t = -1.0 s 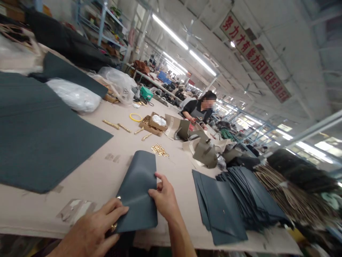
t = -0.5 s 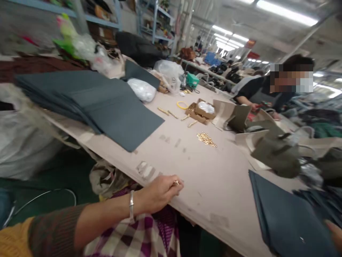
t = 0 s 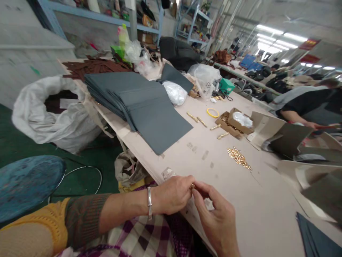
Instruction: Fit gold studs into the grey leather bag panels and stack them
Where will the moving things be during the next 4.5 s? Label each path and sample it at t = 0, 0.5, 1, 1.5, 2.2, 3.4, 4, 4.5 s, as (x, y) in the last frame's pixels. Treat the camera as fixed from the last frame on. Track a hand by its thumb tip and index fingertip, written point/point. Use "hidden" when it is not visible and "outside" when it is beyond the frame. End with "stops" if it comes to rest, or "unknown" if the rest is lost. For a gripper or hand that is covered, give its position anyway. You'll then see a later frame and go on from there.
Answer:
grey leather panel: (160, 123) (160, 123) (160, 124) (165, 157) (169, 168) (200, 174) (202, 173) (200, 170)
handful of gold studs: (192, 186) (172, 169) (155, 154) (124, 167) hidden (181, 180) (181, 183) (181, 186)
left hand: (190, 190)/(196, 192) (175, 177)/(179, 178) (157, 156)/(162, 158) (138, 165)/(136, 169) (156, 167)/(160, 169) (172, 175)/(186, 169) (175, 180)/(187, 173) (180, 184)/(184, 176)
right hand: (196, 193)/(193, 185) (179, 172)/(177, 168) (163, 147)/(163, 146) (168, 168)/(166, 175) (164, 165)/(165, 168) (237, 165)/(235, 161) (237, 160)/(236, 162) unknown

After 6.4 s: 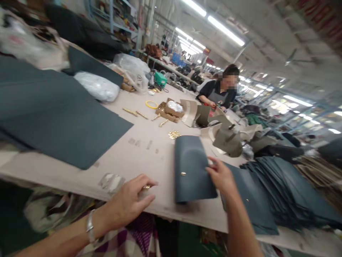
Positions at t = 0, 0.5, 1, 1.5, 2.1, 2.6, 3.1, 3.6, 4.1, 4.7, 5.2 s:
grey leather panel: (193, 170) (218, 171) stops
grey leather panel: (77, 132) (77, 132) (77, 132) (82, 135) (87, 179) (92, 174) (137, 167) (142, 170) (137, 171) (132, 172) (133, 168)
handful of gold studs: (146, 188) (146, 182) (92, 187) (18, 193) hidden hidden hidden hidden hidden hidden hidden
left hand: (153, 195)/(157, 188) (147, 186)/(154, 188) unknown
right hand: (197, 168)/(198, 159) (187, 179)/(186, 173) (94, 183)/(94, 188) (88, 145)/(88, 149) (94, 176)/(99, 178) (92, 177)/(96, 177) (136, 162)/(137, 166) (178, 142)/(176, 141) (178, 139)/(177, 141) (126, 169)/(128, 171) (127, 170)/(125, 175)

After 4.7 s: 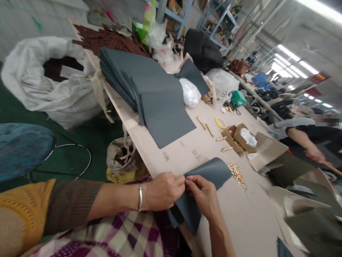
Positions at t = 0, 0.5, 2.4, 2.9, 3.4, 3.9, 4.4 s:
grey leather panel: (199, 191) (201, 187) outside stops
grey leather panel: (167, 118) (167, 118) (167, 118) (167, 118) (167, 118) (173, 126) (168, 167)
handful of gold studs: hidden hidden (204, 222) (186, 199) (170, 179) (157, 162) (131, 172)
left hand: (175, 196)/(181, 190) (175, 196)/(180, 190) (211, 233)/(212, 233) (189, 203)/(199, 208) (181, 191)/(189, 190) (164, 164)/(169, 156) (147, 173)/(148, 171)
right hand: (188, 179)/(186, 180) (186, 179)/(183, 182) outside (194, 205)/(191, 197) (184, 187)/(182, 180) (178, 151)/(177, 149) (172, 173)/(168, 179)

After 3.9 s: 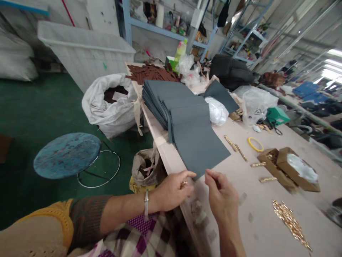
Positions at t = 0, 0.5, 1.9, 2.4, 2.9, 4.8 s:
grey leather panel: (200, 146) (196, 192) (247, 235) (238, 233) (247, 238) (245, 234)
handful of gold studs: (184, 183) (160, 190) hidden hidden hidden hidden
left hand: (192, 188)/(197, 179) (175, 195)/(175, 192) (198, 224)/(221, 212) (194, 222)/(215, 211) (195, 223)/(220, 216) unknown
right hand: (206, 174)/(204, 172) (199, 199)/(195, 205) (243, 222)/(238, 221) (283, 219)/(275, 212) (284, 216)/(279, 212) (223, 212)/(227, 210)

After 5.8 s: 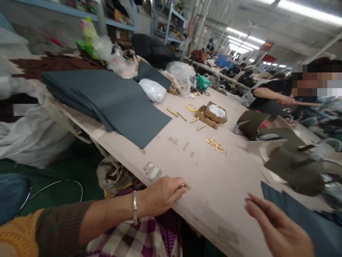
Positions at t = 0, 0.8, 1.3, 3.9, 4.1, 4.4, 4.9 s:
grey leather panel: (138, 120) (131, 117) (131, 152) hidden (187, 160) (181, 165) (174, 163)
handful of gold studs: (182, 186) (125, 163) hidden hidden hidden hidden hidden
left hand: (186, 189)/(190, 190) (133, 165)/(138, 163) (129, 172)/(131, 178) unknown
right hand: (237, 205)/(237, 196) (144, 135)/(142, 136) (151, 160)/(150, 165) (217, 148)/(214, 149) (226, 151)/(223, 153) (192, 155)/(194, 157) (172, 166)/(171, 168)

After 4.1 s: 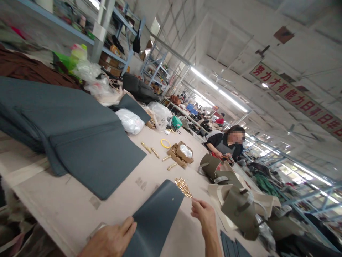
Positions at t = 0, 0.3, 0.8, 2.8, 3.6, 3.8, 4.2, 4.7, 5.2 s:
grey leather panel: (155, 220) (150, 232) (146, 232) outside outside outside outside hidden hidden
handful of gold studs: hidden hidden hidden hidden (153, 255) (143, 251) (129, 241) (99, 229) (65, 215)
left hand: outside/(134, 228) outside/(135, 233) outside/(124, 252) unknown
right hand: (193, 200)/(190, 202) (161, 212)/(162, 211) (132, 229)/(131, 232) outside unknown

